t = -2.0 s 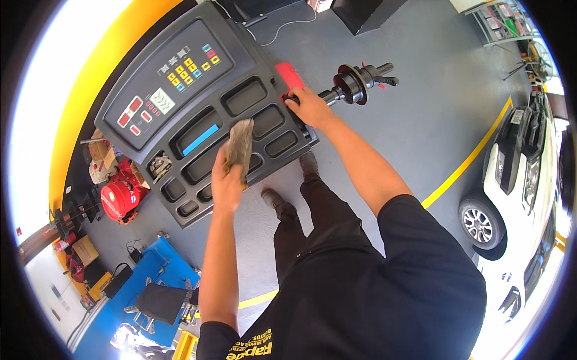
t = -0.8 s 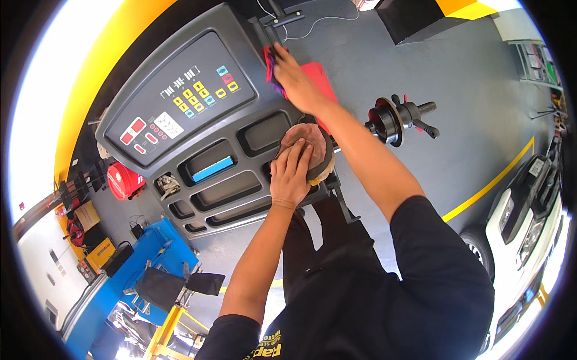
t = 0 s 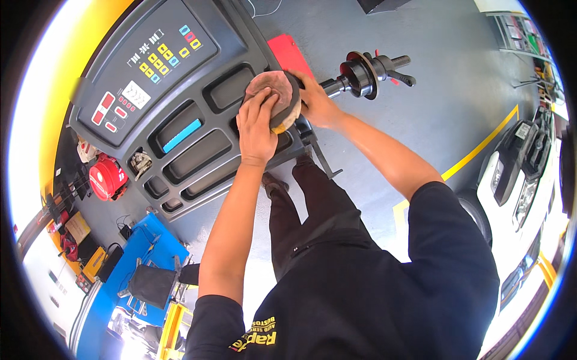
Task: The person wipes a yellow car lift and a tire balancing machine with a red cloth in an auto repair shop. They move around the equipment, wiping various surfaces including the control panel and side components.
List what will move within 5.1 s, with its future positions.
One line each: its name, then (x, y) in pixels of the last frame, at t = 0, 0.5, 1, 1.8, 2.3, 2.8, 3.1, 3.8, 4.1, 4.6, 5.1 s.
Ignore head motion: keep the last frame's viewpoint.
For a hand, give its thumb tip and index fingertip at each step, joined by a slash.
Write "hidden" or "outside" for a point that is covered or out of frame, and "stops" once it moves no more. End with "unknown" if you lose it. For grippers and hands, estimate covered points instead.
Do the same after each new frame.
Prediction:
red and black cloth: (295, 81) (310, 125) (323, 136) (318, 137) (310, 125) (295, 91) (301, 108) (306, 93) (311, 102) (313, 97) (318, 93)
dirty round brown rag: (274, 99) (255, 184) (326, 188) (294, 197) (281, 215) (275, 217) (278, 220) (294, 217) (318, 191) (310, 204) (311, 212)
left hand: (268, 122)/(276, 97) (251, 204)/(249, 188) (316, 195)/(323, 175) (283, 210)/(287, 192) (276, 229)/(277, 213) (272, 231)/(272, 214) (273, 233)/(274, 218) (295, 227)/(293, 216) (316, 206)/(314, 193) (311, 218)/(308, 206) (314, 224)/(310, 214)
right hand: (293, 99)/(282, 85) (319, 134)/(305, 128) (326, 140)/(317, 131) (317, 140)/(318, 123) (302, 127)/(306, 114) (290, 96)/(301, 84) (299, 118)/(311, 101) (315, 104)/(302, 87) (316, 111)/(301, 101) (329, 104)/(309, 85) (310, 107)/(311, 106)

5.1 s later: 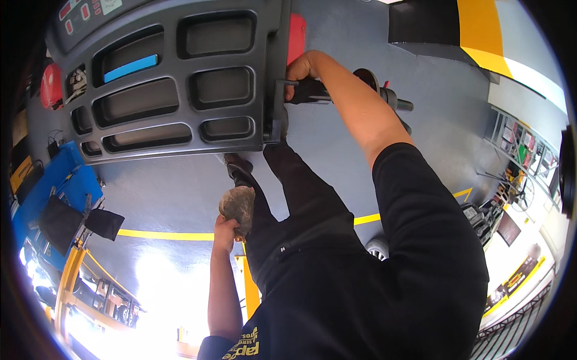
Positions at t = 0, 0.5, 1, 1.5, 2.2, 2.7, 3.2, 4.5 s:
red and black cloth: (305, 90) (293, 92) (349, 88) (344, 79) (347, 88) (346, 82) (348, 79) (294, 171)
dirty round brown rag: (237, 209) (233, 198) (230, 205) (226, 209) (216, 214) (219, 214) (219, 216) (215, 205)
black balancer spindle with wing nut: (371, 88) (371, 88) (373, 99) (369, 96) (366, 100) (367, 101) (365, 99) (349, 102)
left hand: (236, 224)/(235, 210) (230, 214)/(231, 198) (227, 220)/(228, 206) (223, 223)/(224, 208) (213, 226)/(215, 212) (217, 226)/(219, 211) (216, 226)/(218, 212) (214, 215)/(211, 199)
right hand: (288, 100)/(288, 99) (310, 100)/(294, 78) (346, 103)/(362, 75) (347, 92)/(352, 66) (347, 102)/(355, 77) (349, 90)/(355, 73) (345, 92)/(355, 69) (298, 175)/(297, 169)

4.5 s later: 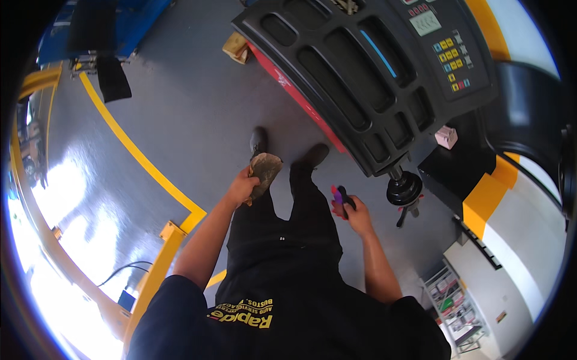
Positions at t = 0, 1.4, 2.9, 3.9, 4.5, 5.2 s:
red and black cloth: (341, 200) (337, 131) (281, 1) outside outside outside
dirty round brown rag: (263, 174) (363, 200) (309, 150) (259, 102) (255, 101) (264, 114)
left hand: (258, 180)/(261, 166) (350, 140)/(331, 125) (279, 1)/outside outside outside outside
right hand: (344, 204)/(341, 200) (371, 191)/(365, 180) (326, 142)/(320, 135) (282, 91)/(274, 97) (279, 91)/(272, 93) (289, 111)/(283, 108)

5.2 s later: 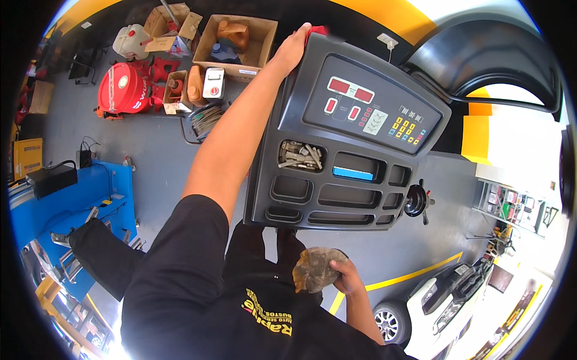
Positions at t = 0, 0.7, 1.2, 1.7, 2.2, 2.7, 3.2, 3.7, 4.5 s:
red and black cloth: (316, 32) (323, 35) (389, 65) (380, 64) (417, 77) (413, 143) (399, 103) (405, 108) (319, 126)
dirty round brown rag: (318, 269) (321, 263) (351, 254) (380, 245) (379, 245) (380, 242) (368, 243) (366, 251) (379, 245)
left hand: (307, 27)/(307, 36) (327, 46)/(322, 23) (415, 94)/(412, 71) (387, 59)/(385, 49) (426, 77)/(413, 82) (408, 164)/(409, 157) (388, 116)/(404, 99) (409, 139)/(414, 115) (321, 144)/(325, 123)
right hand: (332, 262)/(322, 254) (333, 256)/(320, 247) (363, 246)/(351, 237) (392, 243)/(381, 232) (390, 243)/(380, 233) (393, 241)/(381, 231) (383, 241)/(371, 230) (383, 248)/(370, 238) (394, 242)/(382, 231)

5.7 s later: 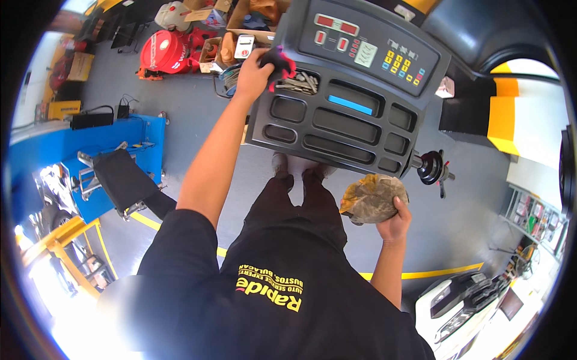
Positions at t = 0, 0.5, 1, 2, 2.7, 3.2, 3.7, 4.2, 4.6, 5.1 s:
red and black cloth: (278, 67) (231, 204) (175, 252) (118, 303) (203, 302) (141, 287) (139, 274) (99, 257) (94, 246) (73, 251)
dirty round brown rag: (372, 199) (339, 167) (247, 219) (155, 267) (91, 270) (88, 241) (77, 228) (71, 204) (64, 190) (56, 205)
left hand: (268, 65)/(271, 54) (212, 187)/(232, 183) (348, 344)/(351, 293) (111, 305)/(107, 292) (198, 300)/(200, 300) (137, 286)/(139, 284) (136, 272)/(137, 271) (96, 257)/(99, 256) (92, 245)/(93, 243) (72, 254)/(75, 254)
right hand: (397, 199)/(389, 181) (350, 149)/(338, 139) (242, 188)/(234, 186) (143, 262)/(143, 256) (86, 267)/(86, 265) (83, 238)/(85, 236) (73, 226)/(75, 224) (67, 203)/(70, 201) (61, 188)/(63, 187) (53, 204)/(55, 203)

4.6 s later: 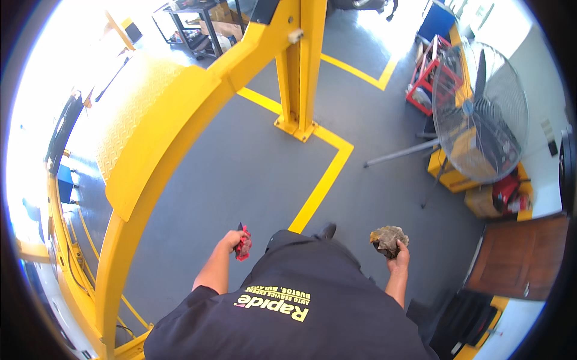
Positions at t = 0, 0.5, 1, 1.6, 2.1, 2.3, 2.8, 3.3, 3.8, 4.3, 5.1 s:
red and black cloth: (243, 243) (250, 131) (247, 69) (248, 66) (239, 75) (260, 72) (324, 118) (331, 119) (348, 97) (367, 95) (358, 102)
dirty round brown rag: (388, 241) (385, 135) (382, 102) (345, 65) (345, 55) (333, 50) (334, 30) (324, 34) outside hidden hidden
left hand: (246, 233)/(249, 236) (243, 124)/(240, 128) (253, 67)/(243, 65) (249, 66)/(245, 63) (239, 76)/(234, 76) (255, 70)/(253, 70) (311, 114)/(313, 120) (337, 117)/(338, 124) (353, 94)/(354, 100) (362, 90)/(362, 95) (359, 95)/(353, 101)
right hand: (399, 240)/(396, 235) (394, 128)/(391, 125) (387, 94)/(383, 94) (345, 56)/(339, 59) (343, 48)/(339, 51) (333, 43)/(328, 45) (334, 24)/(329, 28) (319, 28)/(316, 32) outside (297, 44)/(302, 45) (352, 82)/(348, 94)

